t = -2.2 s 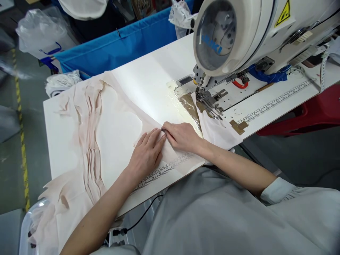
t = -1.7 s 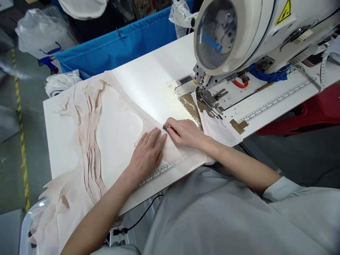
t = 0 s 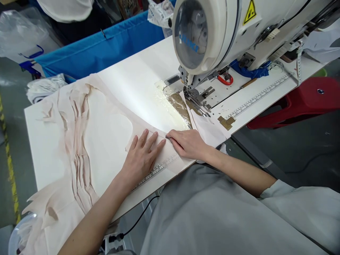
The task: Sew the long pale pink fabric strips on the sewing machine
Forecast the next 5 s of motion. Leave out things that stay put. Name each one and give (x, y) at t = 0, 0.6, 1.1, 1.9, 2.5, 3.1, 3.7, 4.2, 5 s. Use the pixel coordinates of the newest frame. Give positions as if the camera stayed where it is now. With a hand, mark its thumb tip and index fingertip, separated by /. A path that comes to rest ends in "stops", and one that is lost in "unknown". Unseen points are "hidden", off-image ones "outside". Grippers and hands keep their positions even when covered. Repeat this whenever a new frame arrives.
long pale pink fabric strip: (141, 125) (141, 126) (146, 132) (141, 127) (140, 129) (141, 128) (141, 129) (145, 131) (146, 131)
small flat metal creasing tool: (168, 137) (181, 140) (175, 140) (169, 134) (164, 133) (171, 134) (180, 141) (179, 136) (187, 144)
left hand: (152, 153)/(164, 142) (152, 152)/(164, 142) (160, 157)/(171, 144) (153, 150)/(161, 137) (158, 153)/(165, 140) (158, 154)/(165, 140) (159, 155)/(167, 141) (165, 156)/(172, 143) (165, 157)/(175, 144)
right hand: (172, 139)/(168, 139) (185, 141)/(181, 143) (180, 143)/(176, 142) (174, 138)/(171, 139) (168, 136)/(166, 135) (175, 136)/(172, 136) (184, 144)/(182, 146) (183, 139)/(179, 140) (192, 145)/(190, 149)

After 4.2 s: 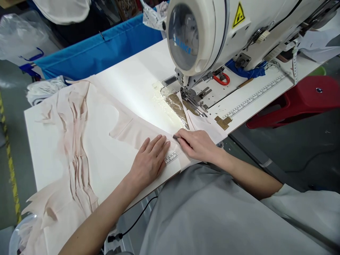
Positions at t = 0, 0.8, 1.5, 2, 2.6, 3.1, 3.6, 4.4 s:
long pale pink fabric strip: (142, 132) (144, 132) (140, 130) (141, 130) (141, 130) (140, 124) (141, 123) (143, 123)
small flat metal creasing tool: (176, 137) (184, 144) (167, 134) (182, 138) (173, 138) (177, 138) (169, 132) (177, 135)
left hand: (162, 156)/(170, 144) (163, 157)/(172, 145) (161, 153)/(167, 141) (161, 154)/(167, 141) (161, 155)/(169, 143) (153, 150)/(162, 138) (161, 152)/(168, 138) (162, 152)/(170, 139)
right hand: (180, 140)/(177, 140) (189, 145)/(187, 149) (171, 137)/(168, 137) (186, 140)/(183, 142) (177, 140)/(174, 141) (184, 141)/(181, 143) (173, 134)/(170, 134) (182, 136)/(178, 136)

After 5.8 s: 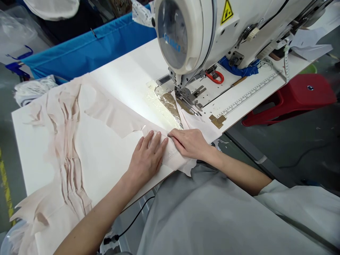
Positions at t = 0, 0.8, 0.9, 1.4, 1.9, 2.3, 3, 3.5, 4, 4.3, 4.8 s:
small flat metal creasing tool: (169, 135) (167, 133) (164, 132) (162, 132) (175, 131) (170, 136) (176, 138) (172, 134) (182, 135) (177, 136) (182, 140)
left hand: (160, 152)/(167, 140) (148, 147)/(156, 134) (150, 148)/(158, 135) (155, 150)/(161, 136) (155, 150)/(162, 137) (161, 153)/(167, 139) (159, 150)/(166, 139) (165, 152)/(170, 140) stops
right hand: (174, 138)/(170, 138) (174, 137)/(172, 139) (169, 135)/(167, 136) (166, 134)/(164, 134) (179, 133)/(175, 134) (175, 137)/(171, 137) (182, 141)/(181, 144) (177, 136)/(173, 137) (185, 136)/(183, 139) (181, 138)/(177, 139) (189, 143)/(187, 147)

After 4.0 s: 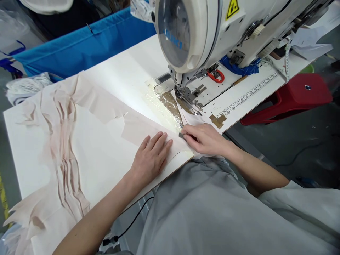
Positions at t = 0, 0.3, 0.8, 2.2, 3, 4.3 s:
long pale pink fabric strip: (135, 125) (135, 125) (136, 125) (124, 122) (125, 123) (128, 125)
small flat metal creasing tool: (182, 135) (177, 136) (182, 140) (158, 130) (165, 135) (178, 141)
left hand: (163, 153)/(171, 141) (162, 153)/(171, 141) (164, 152)/(172, 141) (152, 150)/(158, 136) (155, 152)/(162, 138) (163, 156)/(171, 143)
right hand: (186, 136)/(183, 139) (181, 138)/(177, 139) (189, 144)/(187, 147) (162, 134)/(161, 135) (169, 136)/(166, 135) (183, 144)/(182, 147)

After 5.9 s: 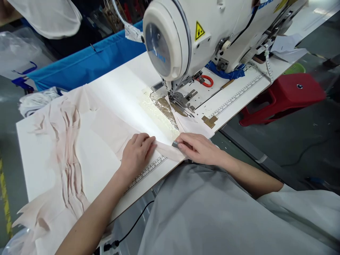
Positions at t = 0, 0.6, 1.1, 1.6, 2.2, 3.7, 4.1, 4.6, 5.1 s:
long pale pink fabric strip: (121, 133) (148, 139) (147, 135) (136, 127) (133, 126) (135, 126) (134, 124) stops
small flat metal creasing tool: (176, 145) (240, 177) (251, 152) (160, 138) (157, 135) (161, 138) (168, 139) (160, 136) (171, 138)
left hand: (153, 145)/(155, 140) (139, 128)/(135, 127) (152, 143)/(146, 131) (155, 146)/(145, 132) (153, 147)/(149, 135) (152, 154)/(158, 142) (149, 152)/(156, 141) (153, 153)/(159, 141) (153, 153)/(160, 141)
right hand: (179, 144)/(181, 148) (241, 180)/(243, 185) (248, 152)/(251, 155) (161, 137)/(165, 142) (159, 137)/(158, 136) (165, 140)/(163, 142) (173, 141)/(172, 144) (164, 137)/(161, 138) (173, 139)/(173, 142)

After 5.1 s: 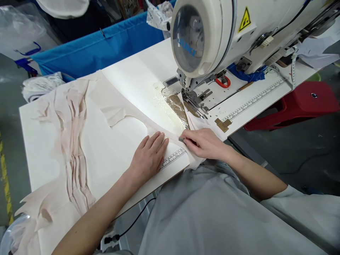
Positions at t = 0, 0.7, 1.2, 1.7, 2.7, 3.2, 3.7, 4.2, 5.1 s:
small flat metal creasing tool: (182, 139) (175, 139) (174, 133) (171, 133) (173, 133) (180, 136) (178, 136) (187, 140) (186, 138)
left hand: (161, 152)/(169, 141) (163, 152)/(172, 142) (163, 150)/(169, 138) (163, 150)/(170, 138) (165, 150)/(171, 138) (166, 151)/(174, 140) (168, 151)/(176, 140) (166, 150)/(174, 139) (171, 150)/(176, 139)
right hand: (185, 139)/(184, 143) (182, 141)/(179, 143) (178, 137)/(175, 138) (176, 137)/(174, 138) (177, 137)/(174, 138) (185, 137)/(181, 138) (183, 138)/(177, 138) (194, 143)/(190, 146) (191, 140)/(189, 144)

